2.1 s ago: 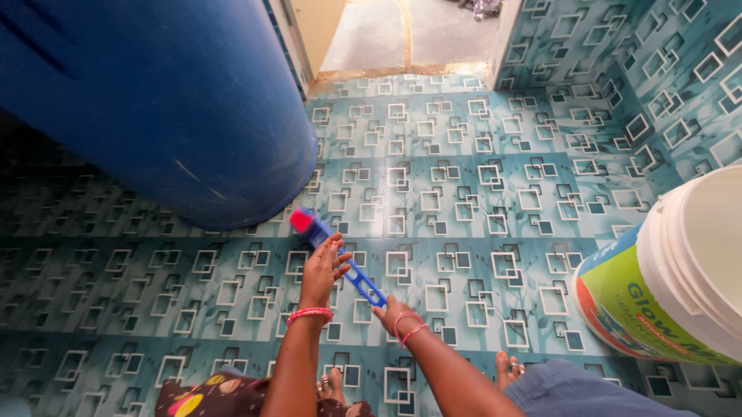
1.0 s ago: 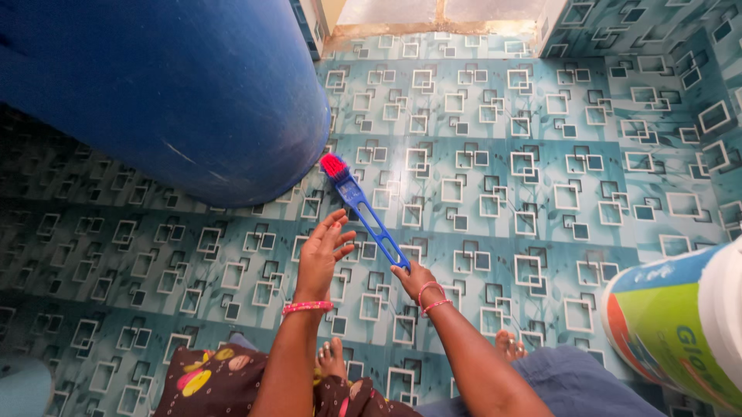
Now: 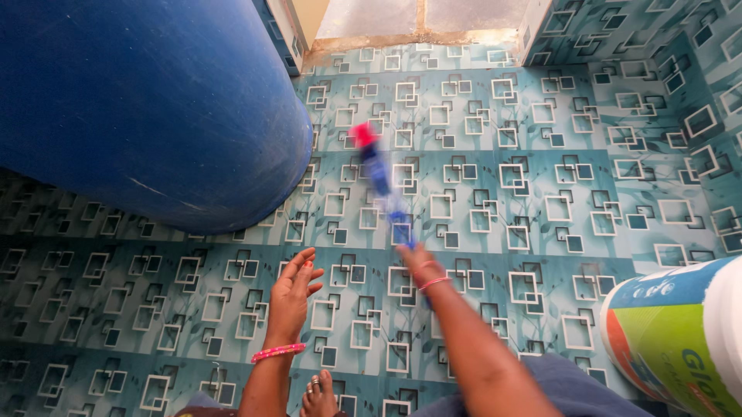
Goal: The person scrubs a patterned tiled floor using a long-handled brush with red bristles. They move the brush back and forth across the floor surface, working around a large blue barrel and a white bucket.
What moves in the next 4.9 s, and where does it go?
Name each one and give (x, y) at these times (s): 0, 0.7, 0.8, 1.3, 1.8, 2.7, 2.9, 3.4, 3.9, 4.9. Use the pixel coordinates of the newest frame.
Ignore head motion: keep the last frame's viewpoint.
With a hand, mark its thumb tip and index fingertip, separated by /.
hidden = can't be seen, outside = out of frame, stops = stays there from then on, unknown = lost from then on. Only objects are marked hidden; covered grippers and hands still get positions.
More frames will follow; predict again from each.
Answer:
blue long-handled brush with red bristles: (394, 211) (520, 202) (482, 206) (366, 243) (480, 228) (369, 270) (383, 269) (395, 265) (377, 239) (482, 156)
left hand: (306, 263)/(313, 250) (310, 264)/(316, 251) (313, 265)/(319, 251) (314, 263)/(321, 250) (315, 265)/(321, 250) (293, 274)/(300, 258) (263, 282)/(268, 263) (260, 291)/(262, 270) (283, 283)/(286, 263) (301, 234)/(305, 222)
right hand: (399, 247)/(415, 246) (497, 225)/(495, 241) (466, 237)/(468, 251) (396, 280)/(413, 271) (463, 257)/(471, 273) (389, 308)/(404, 319) (397, 302)/(408, 315) (408, 294)/(416, 307) (386, 272)/(395, 286) (474, 188)/(484, 203)

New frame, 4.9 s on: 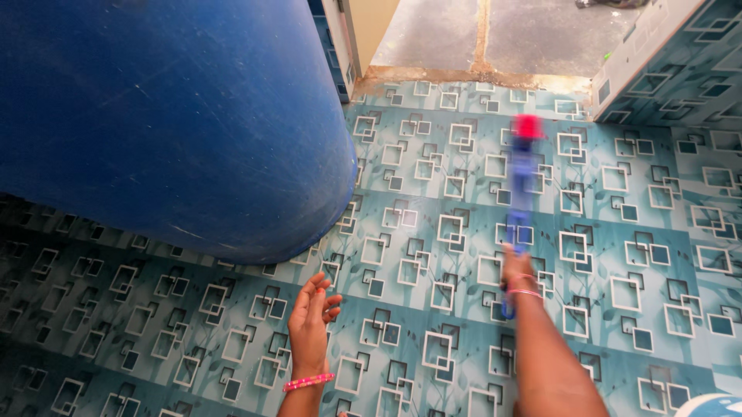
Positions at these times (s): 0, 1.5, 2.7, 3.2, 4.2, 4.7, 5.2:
blue long-handled brush with red bristles: (519, 212) (407, 130) (384, 163) (564, 220) (540, 286) (396, 277) (513, 257)
left hand: (317, 290)/(323, 274) (327, 293)/(328, 286) (328, 288)/(330, 275) (326, 291)/(332, 275) (315, 318)/(321, 299) (308, 321)/(313, 302) (324, 324)/(329, 305)
right hand: (507, 245)/(516, 262) (400, 151)/(412, 163) (396, 196)/(411, 199) (533, 235)/(524, 251) (515, 304)/(512, 319) (424, 327)/(441, 323) (495, 281)/(494, 294)

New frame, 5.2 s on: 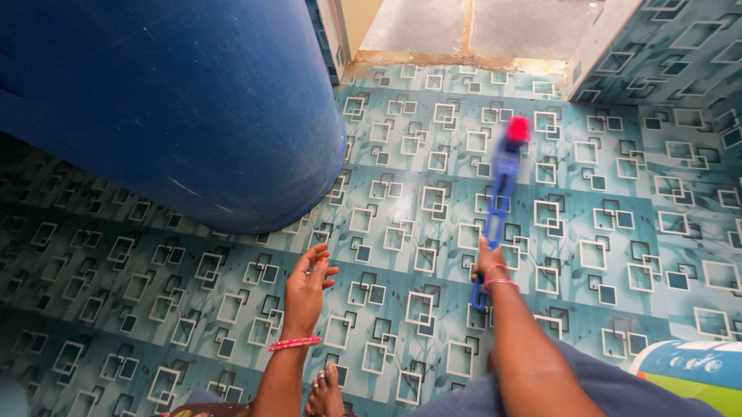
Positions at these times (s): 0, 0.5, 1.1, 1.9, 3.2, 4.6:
blue long-handled brush with red bristles: (497, 211) (400, 220) (356, 208) (350, 318) (393, 273) (353, 287)
left hand: (322, 262)/(326, 247) (314, 267)/(317, 252) (277, 264)/(278, 247) (248, 279)/(246, 258) (254, 277)/(249, 259) (264, 252)/(263, 235)
right hand: (481, 234)/(480, 247) (398, 255)/(405, 269) (349, 239)/(357, 252) (369, 350)/(389, 345) (427, 308)/(442, 296) (390, 323)/(407, 318)

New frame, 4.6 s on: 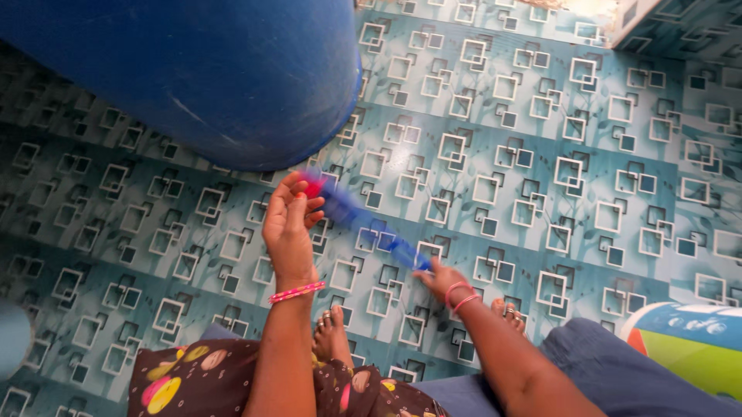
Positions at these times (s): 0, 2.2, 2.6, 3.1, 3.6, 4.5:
blue long-handled brush with red bristles: (377, 234) (476, 202) (469, 206) (541, 207) (379, 286) (374, 209)
left hand: (299, 197)/(297, 176) (382, 200)/(377, 193) (345, 224)/(348, 205) (304, 263)/(281, 241) (280, 233)/(269, 213) (298, 187)/(288, 162)
right hand: (415, 274)/(432, 270) (471, 232)/(485, 244) (472, 250)/(478, 251) (511, 237)/(513, 248) (431, 312)/(443, 299) (410, 247)/(423, 240)

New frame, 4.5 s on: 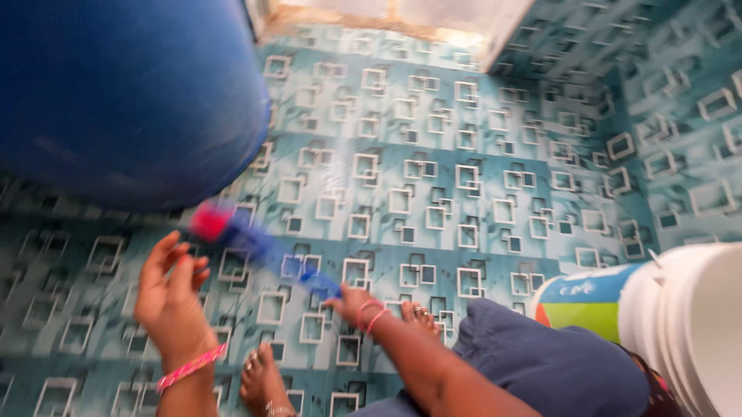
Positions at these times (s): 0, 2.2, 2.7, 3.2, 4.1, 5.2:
blue long-handled brush with red bristles: (292, 266) (431, 109) (442, 125) (430, 132) (477, 220) (471, 222)
right hand: (331, 299)/(344, 291) (416, 129)/(413, 145) (441, 154)/(446, 167) (428, 163)/(428, 178) (461, 240)/(452, 263) (451, 242)/(450, 259)

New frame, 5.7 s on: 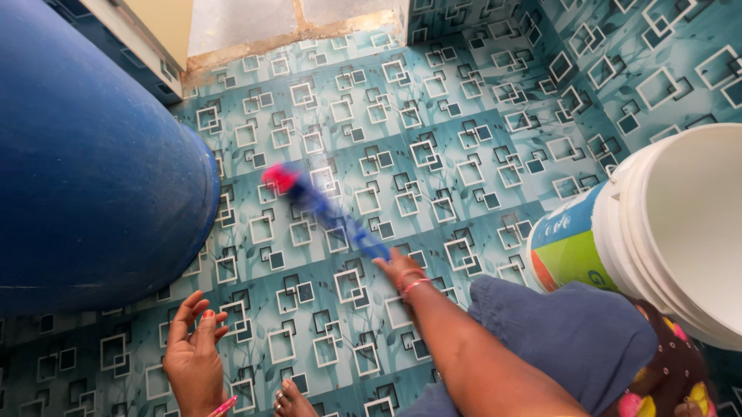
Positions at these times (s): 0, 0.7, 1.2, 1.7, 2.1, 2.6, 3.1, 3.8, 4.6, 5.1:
blue long-handled brush with red bristles: (348, 229) (309, 282) (428, 206) (430, 214) (423, 211) (417, 209) (440, 259) (449, 288) stops
white bucket with green and blue label: (649, 229) (649, 229) (649, 229) (649, 229) (649, 229) (649, 229) (649, 229) (649, 229) (709, 190) (639, 74)
left hand: (209, 315)/(199, 296) (218, 290)/(206, 268) (200, 300)/(189, 279) (208, 324)/(198, 303) (268, 320)/(258, 305) (294, 288)/(288, 269) (359, 289)/(361, 264) (370, 290)/(370, 267) (390, 282)/(389, 262) (390, 273)/(392, 254)
right hand: (378, 262)/(394, 259) (350, 305)/(364, 295) (418, 234)/(425, 250) (417, 241)/(421, 257) (409, 251)/(421, 259) (396, 250)/(405, 257) (431, 297)/(440, 298) (484, 253)/(512, 238) (625, 244)/(648, 220) (592, 145)/(603, 133)

